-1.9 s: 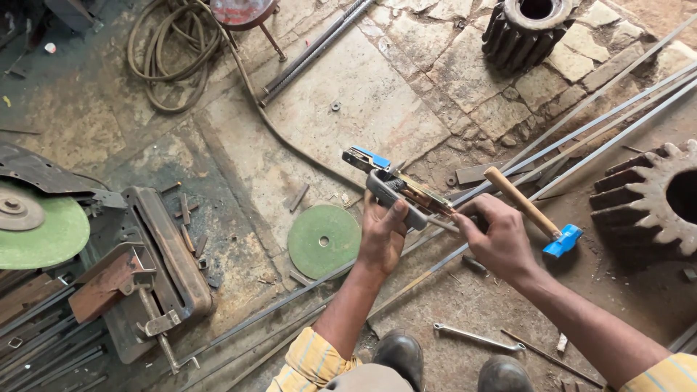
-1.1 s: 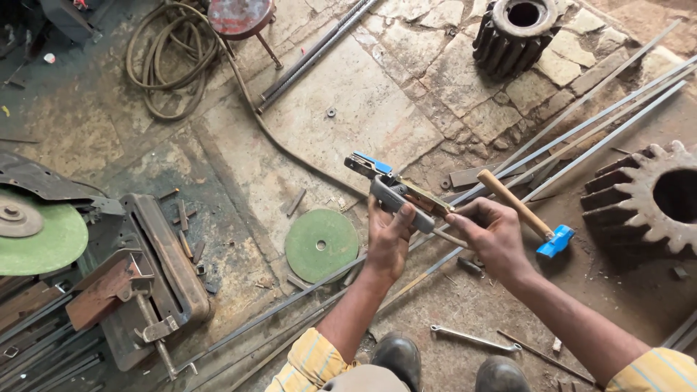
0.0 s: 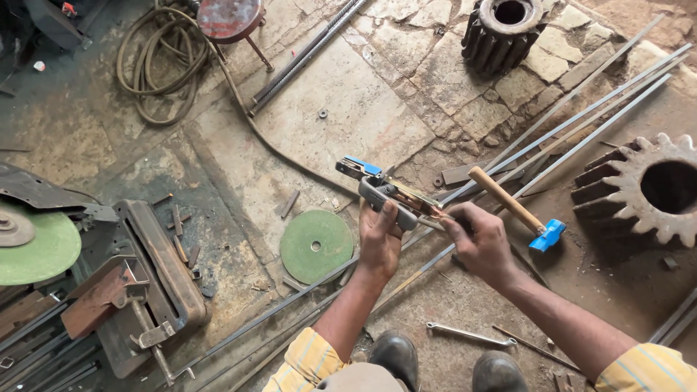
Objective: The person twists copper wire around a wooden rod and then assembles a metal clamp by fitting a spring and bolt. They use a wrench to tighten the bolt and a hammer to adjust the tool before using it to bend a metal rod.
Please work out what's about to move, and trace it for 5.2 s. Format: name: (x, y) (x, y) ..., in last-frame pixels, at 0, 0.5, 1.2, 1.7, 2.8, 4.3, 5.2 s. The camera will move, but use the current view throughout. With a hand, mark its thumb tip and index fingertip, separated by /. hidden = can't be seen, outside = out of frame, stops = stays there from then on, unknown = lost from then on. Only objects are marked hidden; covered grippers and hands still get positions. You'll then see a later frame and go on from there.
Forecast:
long grey cable with bare copper end: (289, 161) (295, 165) (304, 160) (302, 162) (295, 165) stops
thin wooden stick: (536, 348) (536, 348) (526, 360) (529, 347) (471, 238) (486, 312) (486, 312)
left hand: (391, 204)/(383, 183) (372, 204)/(380, 197) (359, 202)/(370, 189) (368, 201)/(376, 190) (380, 205)/(380, 193) (403, 205)/(389, 186) (408, 214)/(384, 186)
right hand: (449, 216)/(448, 216) (464, 221)/(461, 210) (559, 385)/(563, 375) (578, 362)/(568, 345) (510, 265)/(493, 244) (457, 232)/(452, 233) (452, 224)/(449, 228)

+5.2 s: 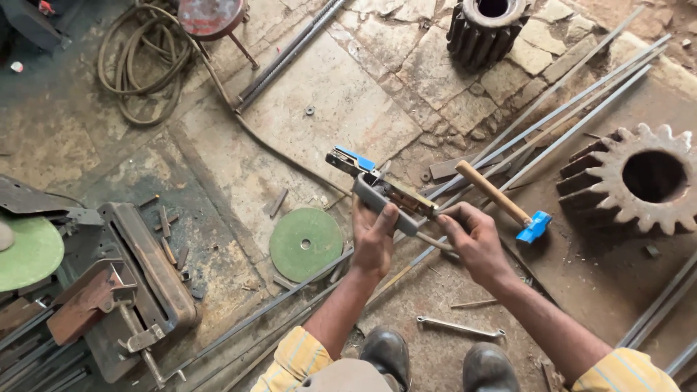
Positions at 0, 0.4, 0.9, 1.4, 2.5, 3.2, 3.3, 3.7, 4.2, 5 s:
metal clamp (electrode holder) with grey lever and blue tip: (379, 188) (379, 186) (384, 190) (460, 183) (506, 191) (492, 211) (486, 220) (472, 230) (480, 229) (479, 219)
long grey cable with bare copper end: (279, 156) (282, 153) (282, 153) (283, 159) (300, 166) (303, 167) (302, 166) (310, 162) (328, 153) (336, 144)
thin wooden stick: (474, 304) (474, 304) (474, 304) (474, 304) (474, 304) (474, 304) (474, 304) (474, 304) (474, 304) (529, 237)
left hand: (397, 207)/(372, 179) (380, 205)/(375, 178) (397, 214)/(378, 181) (478, 227)/(438, 154) (458, 232)/(457, 240) (460, 239)/(454, 228) (453, 243)/(448, 233) (449, 243)/(448, 231) (449, 236)/(456, 224) (444, 229)/(452, 215)
right hand: (442, 216)/(439, 221) (444, 225)/(441, 212) (443, 216)/(446, 213) (486, 206)/(454, 197) (524, 179)/(498, 184) (520, 192)/(486, 200) (513, 202)/(483, 208) (499, 238)/(459, 250) (493, 303)/(493, 293) (518, 242)/(515, 230)

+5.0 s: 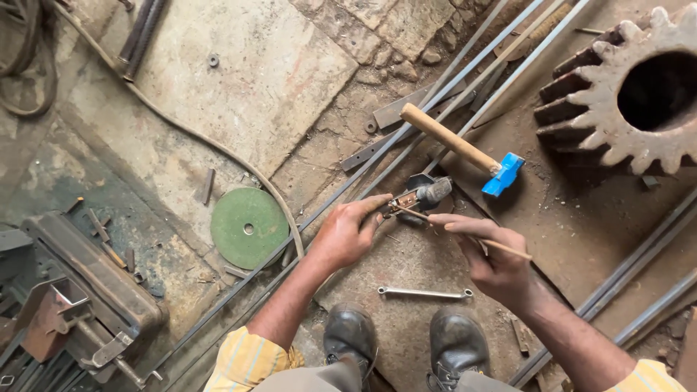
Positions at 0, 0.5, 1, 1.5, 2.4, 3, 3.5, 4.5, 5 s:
metal clamp (electrode holder) with grey lever and blue tip: (419, 197) (416, 196) (419, 199) (416, 201) (432, 191) (435, 190) (430, 192) (431, 192) (441, 211)
thin wooden stick: (470, 234) (459, 233) (413, 250) (442, 237) (432, 236) stops
left hand: (377, 218)/(387, 195) (374, 218)/(385, 197) (383, 211)/(384, 199) (395, 226)/(393, 220) (407, 231)/(406, 233) (408, 231)/(405, 228) (407, 228)/(407, 227) (410, 226)/(407, 227) (426, 239)/(416, 242)
right hand: (461, 234)/(454, 224) (447, 235)/(442, 229) (412, 250)/(404, 237) (460, 250)/(457, 238) (433, 220)/(429, 213) (441, 210)/(430, 211) (428, 217)/(414, 237) (422, 233)/(419, 226) (430, 248)/(431, 234)

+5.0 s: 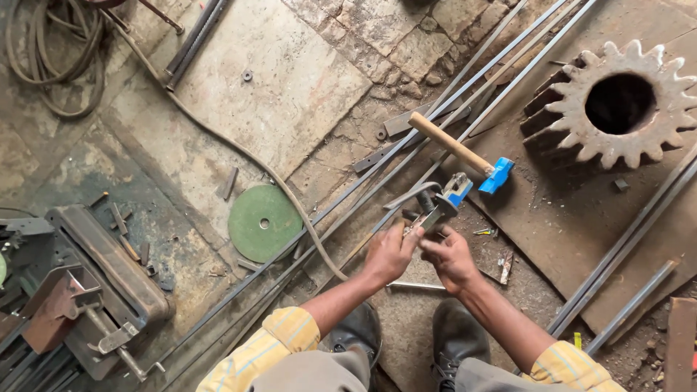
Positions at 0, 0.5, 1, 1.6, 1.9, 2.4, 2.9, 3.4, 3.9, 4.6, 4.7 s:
metal clamp (electrode holder) with grey lever and blue tip: (433, 207) (424, 222) (436, 218) (451, 224) (458, 221) (494, 188) (478, 181) (475, 173) (474, 174) (482, 159) (481, 165)
long grey cable with bare copper end: (236, 148) (241, 143) (250, 145) (254, 152) (253, 151) (245, 147) stops
left hand: (419, 228)/(411, 235) (425, 240)/(412, 235) (419, 238)/(417, 232) (443, 286)/(432, 265) (428, 324)/(434, 293) (446, 241)/(455, 208) (459, 237)/(463, 195) (451, 229)/(449, 199) (447, 206)/(451, 183) (452, 208)/(447, 196) (451, 212)/(448, 201)
right hand: (423, 241)/(424, 230) (439, 230)/(426, 237) (445, 233)/(435, 231) (456, 234)/(437, 225) (460, 234)/(449, 226) (491, 219)/(494, 189) (496, 204)/(467, 191) (486, 198)/(470, 177) (486, 198)/(475, 175) (485, 189)/(474, 169) (486, 188)/(476, 171)

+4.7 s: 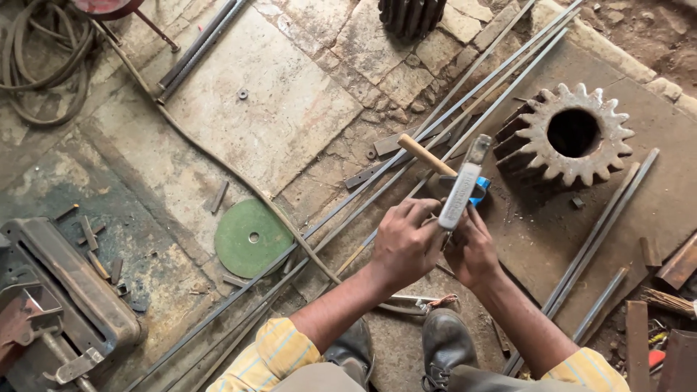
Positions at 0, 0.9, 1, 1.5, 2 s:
metal clamp (electrode holder) with grey lever and blue tip: (462, 191) (455, 197) (454, 197) (458, 203) (461, 211)
left hand: (442, 228)/(438, 219) (433, 252)/(440, 216) (429, 248)/(437, 227) (434, 255)/(431, 248) (428, 258)/(423, 253)
right hand: (464, 211)/(453, 196) (459, 218)/(450, 199) (457, 218)/(449, 202) (454, 224)/(444, 211) (445, 230)/(441, 224)

